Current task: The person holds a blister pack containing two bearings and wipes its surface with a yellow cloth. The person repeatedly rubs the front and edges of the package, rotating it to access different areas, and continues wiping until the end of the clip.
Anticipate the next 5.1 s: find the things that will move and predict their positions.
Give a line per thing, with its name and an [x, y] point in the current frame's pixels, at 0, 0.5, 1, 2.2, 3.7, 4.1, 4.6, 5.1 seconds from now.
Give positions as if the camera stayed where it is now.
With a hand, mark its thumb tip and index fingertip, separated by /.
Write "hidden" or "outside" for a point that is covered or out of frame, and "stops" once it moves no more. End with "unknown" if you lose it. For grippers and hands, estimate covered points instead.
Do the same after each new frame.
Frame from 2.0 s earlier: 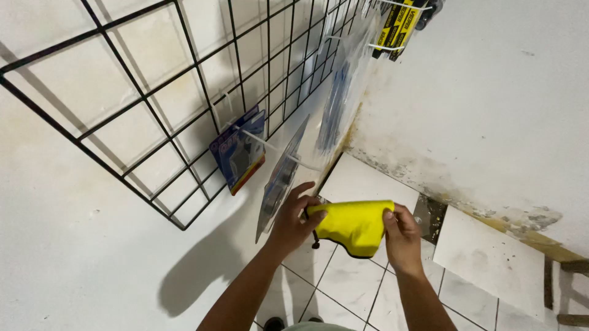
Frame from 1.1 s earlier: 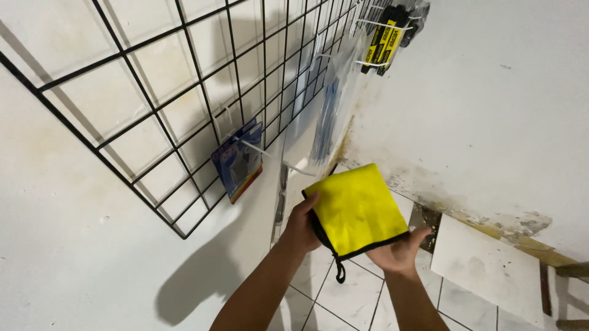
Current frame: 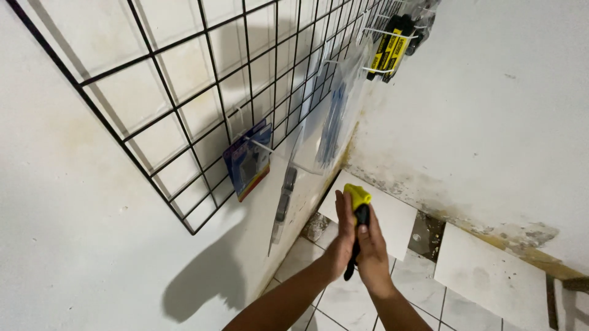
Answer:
yellow cloth with black trim: [359, 213] [341, 216] [327, 189] [412, 228] [354, 242] [364, 242] [347, 243] [352, 234]
ASB bearing blister pack: [286, 193] [286, 193] [286, 193] [333, 213] [351, 208] [341, 205] [353, 209] [347, 201]
left hand: [347, 222]/[348, 192] [381, 269]/[356, 218] [294, 243]/[261, 219] [303, 222]/[323, 216] [315, 213]/[339, 217] [306, 211]/[330, 208] [321, 212]/[344, 221] [317, 198]/[336, 201]
right hand: [365, 227]/[365, 201] [353, 214]/[341, 211] [338, 173]/[311, 153] [415, 237]/[422, 225] [332, 259]/[322, 239] [352, 256]/[342, 237] [327, 258]/[317, 239] [337, 246]/[326, 228]

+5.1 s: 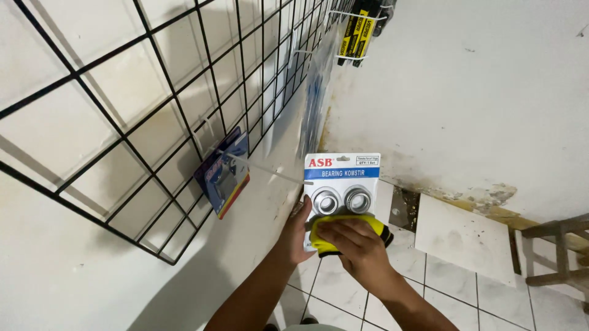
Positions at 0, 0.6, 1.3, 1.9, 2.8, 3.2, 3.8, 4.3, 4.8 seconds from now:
yellow cloth with black trim: [348, 233] [357, 233] [362, 230] [360, 234] [369, 249] [355, 256] [370, 241] [388, 237] [379, 242]
ASB bearing blister pack: [341, 201] [336, 203] [334, 198] [332, 203] [335, 217] [353, 220] [329, 212] [335, 221] [327, 214]
left hand: [306, 198]/[324, 197] [304, 209]/[320, 202] [298, 201]/[318, 200] [300, 215]/[320, 206] [301, 230]/[320, 216] [325, 246]/[326, 228] [296, 226]/[315, 212] [324, 264]/[310, 230] [311, 254]/[298, 227]
right hand: [334, 246]/[321, 231] [345, 248]/[331, 231] [358, 243]/[340, 225] [351, 249]/[339, 229] [372, 268]/[356, 243] [345, 268]/[331, 250] [370, 263]/[355, 238] [390, 239]/[391, 213] [383, 238]/[379, 213]

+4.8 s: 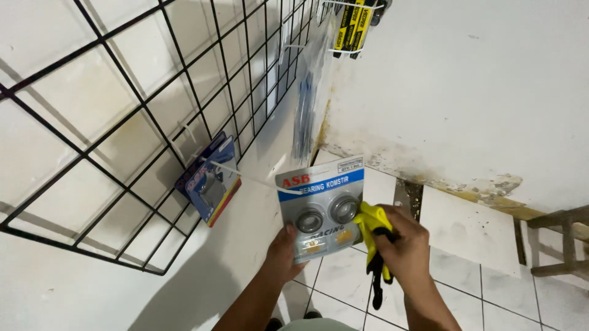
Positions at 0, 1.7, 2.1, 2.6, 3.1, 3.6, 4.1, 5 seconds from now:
yellow cloth with black trim: [375, 239] [378, 218] [374, 222] [371, 241] [335, 254] [344, 238] [341, 240] [345, 245]
ASB bearing blister pack: [324, 211] hidden [324, 212] [328, 184] [328, 176] [309, 180] [306, 184] [302, 188]
right hand: [380, 235]/[375, 209] [385, 235]/[377, 204] [384, 237]/[372, 207] [377, 261]/[363, 234] [341, 268]/[330, 251] [354, 255]/[331, 233] [353, 259]/[331, 234] [359, 264]/[335, 238]

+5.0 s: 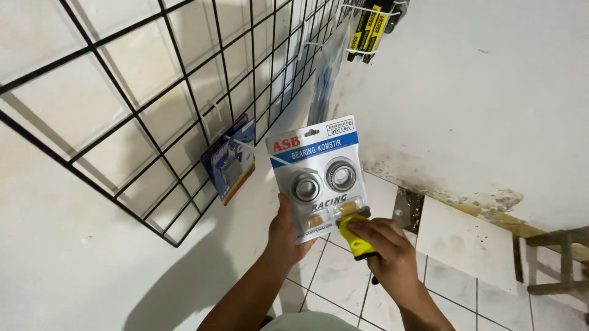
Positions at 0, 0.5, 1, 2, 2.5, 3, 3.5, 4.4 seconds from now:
yellow cloth with black trim: [358, 236] [360, 238] [367, 240] [386, 228] [379, 237] [375, 239] [341, 256] [343, 259]
ASB bearing blister pack: [320, 179] [319, 182] [315, 186] [329, 195] [330, 201] [324, 193] [333, 196] [337, 210]
left hand: [284, 197]/[307, 182] [284, 202]/[305, 186] [282, 206]/[307, 188] [286, 209]/[307, 199] [286, 215]/[298, 219] [283, 206]/[301, 206] [295, 217]/[312, 196] [319, 263]/[307, 235]
right hand: [370, 256]/[350, 228] [367, 257]/[352, 233] [377, 259]/[359, 231] [385, 226]/[385, 203] [377, 227]/[382, 212] [379, 235]/[377, 216] [345, 263]/[338, 242] [343, 267]/[336, 248]

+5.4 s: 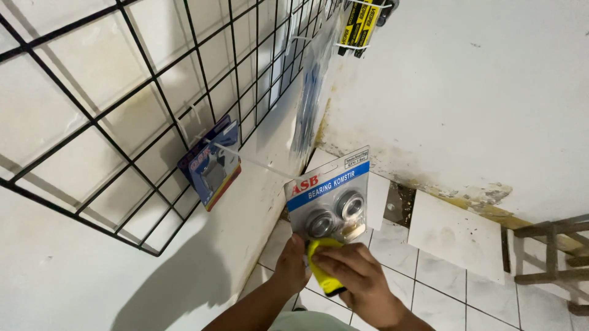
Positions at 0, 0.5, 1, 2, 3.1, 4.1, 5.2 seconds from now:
yellow cloth with black trim: [327, 266] [373, 245] [371, 236] [369, 237] [329, 257] [327, 257] [321, 258]
ASB bearing blister pack: [331, 208] [310, 199] [312, 202] [315, 202] [308, 183] [324, 180] [320, 181]
left hand: [293, 239]/[314, 235] [297, 244]/[285, 216] [279, 228]/[300, 207] [287, 232]/[308, 209] [278, 215]/[303, 210] [289, 217]/[328, 206] [292, 215]/[316, 198]
right hand: [325, 281]/[317, 258] [382, 257]/[369, 227] [377, 249]/[370, 220] [374, 247]/[371, 217] [336, 269]/[322, 251] [320, 262]/[317, 250] [321, 272]/[310, 252]

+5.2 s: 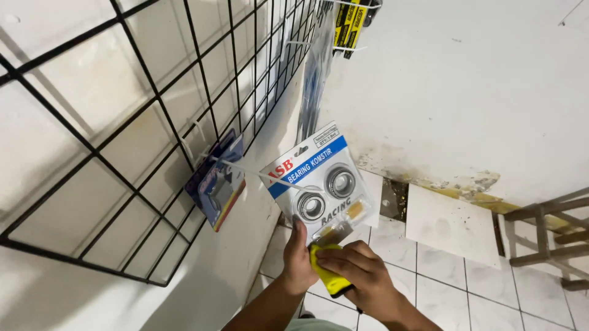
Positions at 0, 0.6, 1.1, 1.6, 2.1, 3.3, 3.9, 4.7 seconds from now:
yellow cloth with black trim: [331, 268] [364, 265] [365, 269] [367, 271] [367, 267] [352, 261] [341, 262] [321, 259]
ASB bearing blister pack: [321, 188] [319, 197] [321, 211] [325, 213] [331, 214] [316, 210] [310, 205] [290, 207]
left hand: [297, 226]/[319, 206] [291, 231]/[312, 213] [308, 257]/[316, 226] [311, 259]/[319, 238] [315, 259]/[323, 237] [305, 251]/[298, 231] [277, 244]/[295, 223] [256, 240]/[276, 224]
right hand: [332, 282]/[320, 263] [362, 258]/[366, 232] [354, 261]/[356, 244] [353, 266]/[354, 248] [352, 259]/[355, 242] [341, 261]/[341, 241] [332, 258]/[332, 240] [309, 256]/[311, 242]

